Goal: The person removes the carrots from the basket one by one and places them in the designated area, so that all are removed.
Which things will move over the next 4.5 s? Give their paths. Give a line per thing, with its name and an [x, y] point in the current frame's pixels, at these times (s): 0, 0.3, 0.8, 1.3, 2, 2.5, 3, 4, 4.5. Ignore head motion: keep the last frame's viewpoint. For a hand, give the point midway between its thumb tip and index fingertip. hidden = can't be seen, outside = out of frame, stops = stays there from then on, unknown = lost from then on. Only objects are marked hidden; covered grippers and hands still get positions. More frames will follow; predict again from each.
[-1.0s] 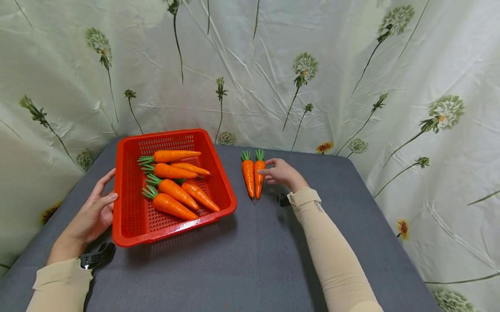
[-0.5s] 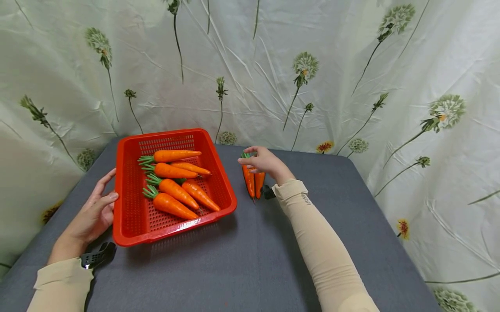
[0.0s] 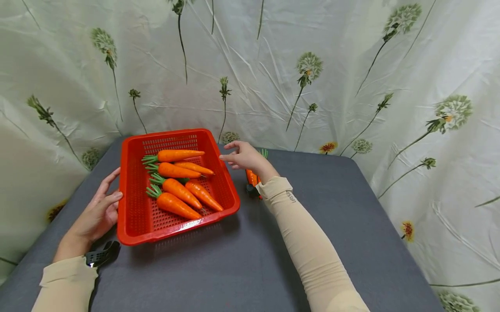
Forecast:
right hand: [219, 153] [204, 153] [188, 158] [178, 166] [177, 174] [178, 177] [183, 183] stops

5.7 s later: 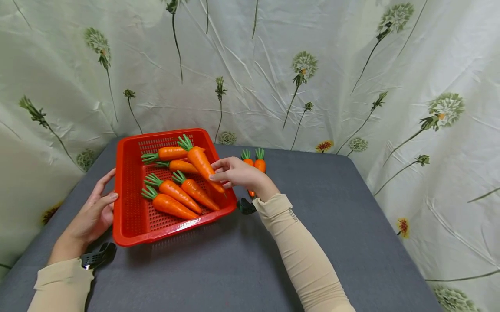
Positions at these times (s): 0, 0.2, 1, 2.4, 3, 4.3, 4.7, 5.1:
orange toy carrot: [203, 166] [208, 164] [231, 162] [258, 162] [267, 164] [275, 173] stops
right hand: [206, 173] [211, 172] [232, 171] [258, 169] [266, 171] [272, 180] stops

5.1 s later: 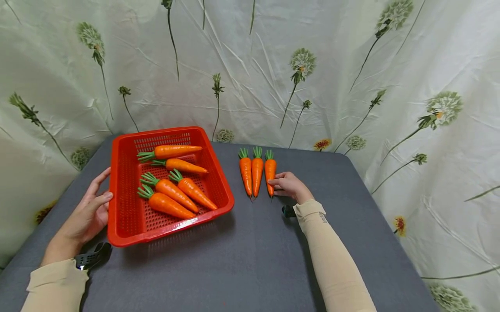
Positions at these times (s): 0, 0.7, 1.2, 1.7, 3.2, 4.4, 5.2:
orange toy carrot: [270, 173] [273, 176] [272, 176] [271, 176] [267, 174] [260, 176] [246, 177]
right hand: [269, 180] [267, 182] [266, 182] [266, 181] [268, 177] [265, 175] [252, 149]

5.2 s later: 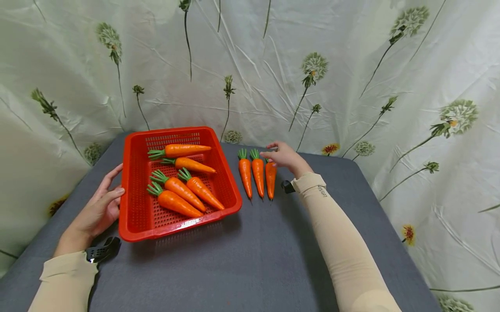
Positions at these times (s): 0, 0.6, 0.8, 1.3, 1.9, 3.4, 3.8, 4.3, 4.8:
orange toy carrot: [184, 150] [184, 150] [184, 150] [184, 150] [184, 150] [177, 160] [176, 165] [176, 168] [180, 164]
right hand: [261, 150] [227, 139] [217, 139] [196, 138] [187, 142] [183, 162] [180, 165] [177, 168] [182, 170]

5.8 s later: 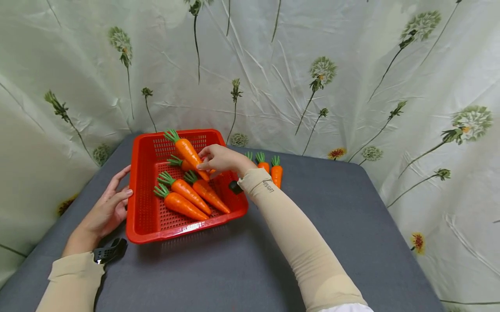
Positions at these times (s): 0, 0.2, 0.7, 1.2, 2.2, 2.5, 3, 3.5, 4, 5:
orange toy carrot: [191, 156] [195, 154] [211, 149] [227, 151] [280, 164] [293, 172] [303, 180] [302, 183] [300, 187] [296, 187]
right hand: [194, 163] [197, 161] [210, 157] [224, 157] [269, 168] [281, 174] [292, 184] [293, 189] stops

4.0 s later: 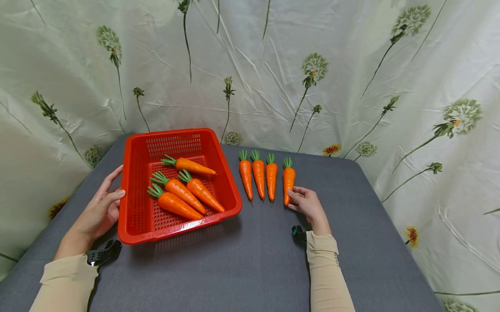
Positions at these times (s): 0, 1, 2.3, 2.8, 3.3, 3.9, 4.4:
right hand: [287, 190] [285, 189] [285, 188] [289, 187] [285, 176] [257, 156] [227, 150]

